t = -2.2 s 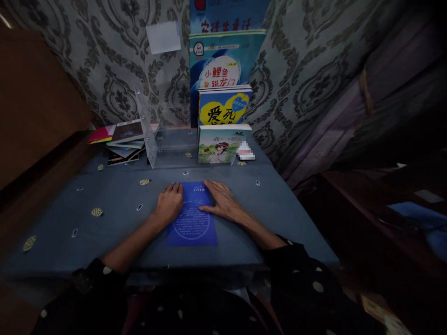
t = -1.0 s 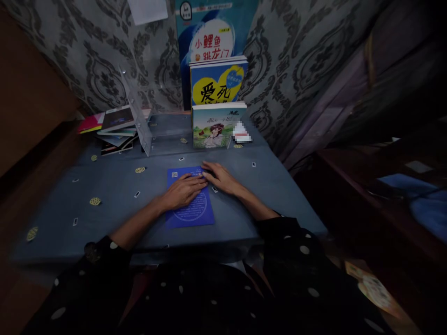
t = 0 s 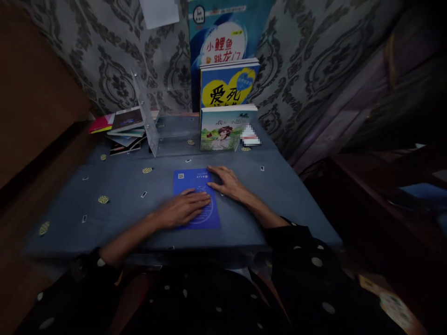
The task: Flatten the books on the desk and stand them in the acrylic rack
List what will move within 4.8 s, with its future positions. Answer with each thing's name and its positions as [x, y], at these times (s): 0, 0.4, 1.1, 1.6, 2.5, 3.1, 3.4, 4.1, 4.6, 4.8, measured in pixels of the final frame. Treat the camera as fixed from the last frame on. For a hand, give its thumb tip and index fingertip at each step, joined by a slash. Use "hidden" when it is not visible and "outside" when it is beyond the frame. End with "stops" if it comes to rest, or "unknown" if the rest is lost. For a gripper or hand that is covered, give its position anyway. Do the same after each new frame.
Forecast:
thin blue booklet: [196, 197] [196, 197] [196, 197] [196, 197] [200, 195] [199, 197] [199, 197] [187, 209] [181, 215] [180, 198]
left hand: [201, 211]/[213, 204] [173, 178]/[182, 173] [172, 179]/[180, 170] [175, 179]/[180, 171] [187, 185]/[189, 179] [191, 193]/[195, 182] [195, 221]/[199, 198] [181, 245]/[195, 232] [169, 236]/[186, 226] [164, 212]/[173, 197]
right hand: [207, 183]/[205, 167] [206, 182]/[201, 174] [178, 197]/[169, 192] [174, 231]/[166, 223] [192, 250]/[182, 230] [219, 233]/[215, 207] [222, 250]/[217, 223] [209, 257]/[199, 231] [210, 226]/[196, 218] [201, 204]/[194, 199]

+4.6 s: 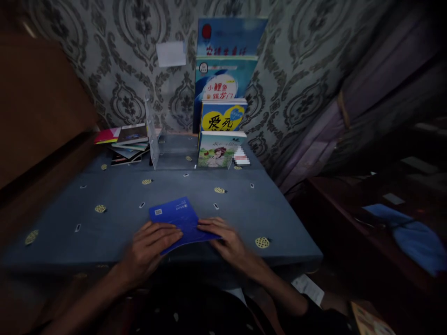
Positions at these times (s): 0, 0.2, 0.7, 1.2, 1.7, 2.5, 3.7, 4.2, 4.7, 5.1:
thin blue booklet: [180, 223] [179, 208] [208, 160] [218, 148] [218, 151] [217, 150] [220, 148] stops
left hand: [169, 242]/[186, 231] [165, 219]/[175, 205] [192, 159]/[190, 165] [204, 142]/[204, 147] [205, 145]/[207, 148] [200, 151]/[198, 152] [203, 149]/[198, 148] [189, 157]/[189, 154] [131, 145]/[133, 135] [128, 143]/[133, 136]
right hand: [206, 235]/[193, 227] [199, 214]/[192, 209] [225, 164]/[218, 162] [238, 145]/[231, 143] [237, 147]/[231, 145] [232, 153]/[230, 156] [235, 152]/[230, 146] [235, 154]/[232, 149] [221, 178]/[220, 176] [206, 188]/[203, 188]

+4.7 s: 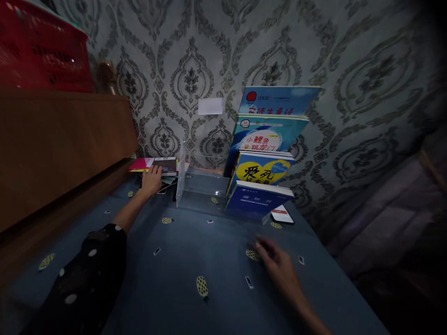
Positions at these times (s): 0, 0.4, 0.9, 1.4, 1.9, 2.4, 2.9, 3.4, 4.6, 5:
dark brown glossy book: [164, 166] [163, 166] [156, 164] [151, 158] [140, 205] [165, 256] [226, 283] [230, 283] stops
left hand: [159, 178]/[163, 168] [157, 176]/[162, 169] [153, 172]/[153, 170] [143, 164]/[142, 170] [123, 227]/[129, 219] [148, 259]/[148, 236] [207, 276]/[205, 258] [210, 255]/[210, 238] [208, 252]/[214, 238] [209, 248]/[215, 238]
right hand: [255, 242]/[251, 236] [234, 250]/[229, 247] [233, 252]/[228, 249] [233, 252]/[227, 248] [233, 253]/[226, 248] [230, 256]/[221, 252] [240, 254]/[233, 243] [239, 258]/[232, 244] [215, 253]/[211, 236] [214, 253]/[212, 236]

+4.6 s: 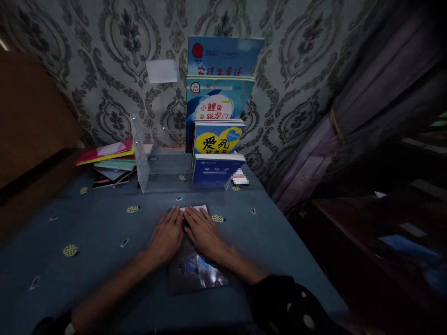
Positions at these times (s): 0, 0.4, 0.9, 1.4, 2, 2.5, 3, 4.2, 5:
left hand: [178, 228]/[183, 213] [179, 224]/[184, 214] [179, 222]/[186, 211] [186, 219]/[189, 212] [188, 216]/[195, 209] [218, 221]/[204, 212] [218, 219]/[209, 215] [216, 219]/[209, 218] [194, 273]/[202, 250]
right hand: [185, 227]/[180, 212] [184, 226]/[181, 212] [184, 227]/[185, 209] [191, 223]/[189, 209] [202, 214]/[195, 206] [220, 202]/[211, 199] [223, 201]/[214, 197] [219, 208]/[211, 203] [201, 217]/[197, 206]

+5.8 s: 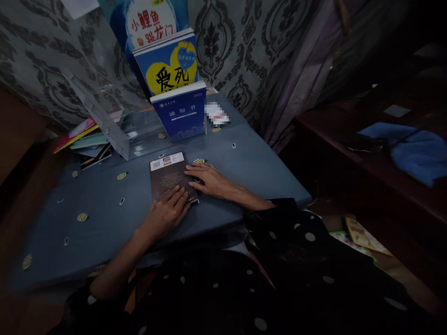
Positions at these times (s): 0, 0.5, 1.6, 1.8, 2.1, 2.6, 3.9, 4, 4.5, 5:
left hand: [188, 204]/[189, 195] [187, 204]/[191, 195] [183, 167]/[186, 158] [183, 167]/[186, 157] [180, 167]/[185, 158] [173, 167]/[181, 158] [167, 168]/[164, 161] [166, 168]/[165, 160] [174, 167]/[175, 158] [178, 166]/[185, 155]
right hand: [189, 183]/[182, 173] [189, 188]/[183, 176] [190, 203]/[184, 178] [189, 204]/[184, 178] [183, 181]/[179, 166] [179, 172]/[176, 158] [178, 172]/[178, 159] [178, 172]/[177, 159] [180, 171]/[178, 149] [182, 170]/[180, 147]

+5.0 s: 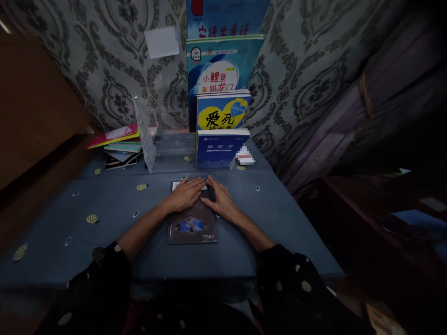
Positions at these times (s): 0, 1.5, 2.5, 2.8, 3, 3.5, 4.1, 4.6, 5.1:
dark brown glossy book: [192, 211] [203, 210] stops
left hand: [200, 192]/[209, 184] [188, 192]/[183, 190] [192, 193]/[196, 188] [196, 194]/[199, 188] [197, 194]/[199, 190] [197, 196]/[203, 188] [199, 195]/[204, 188] stops
right hand: [202, 198]/[206, 174] [203, 197]/[200, 189] [201, 199]/[199, 188] [201, 198]/[199, 188] [202, 199]/[199, 188] [207, 202]/[205, 190] [205, 200]/[203, 188] [205, 201]/[205, 188] [206, 202]/[208, 189]

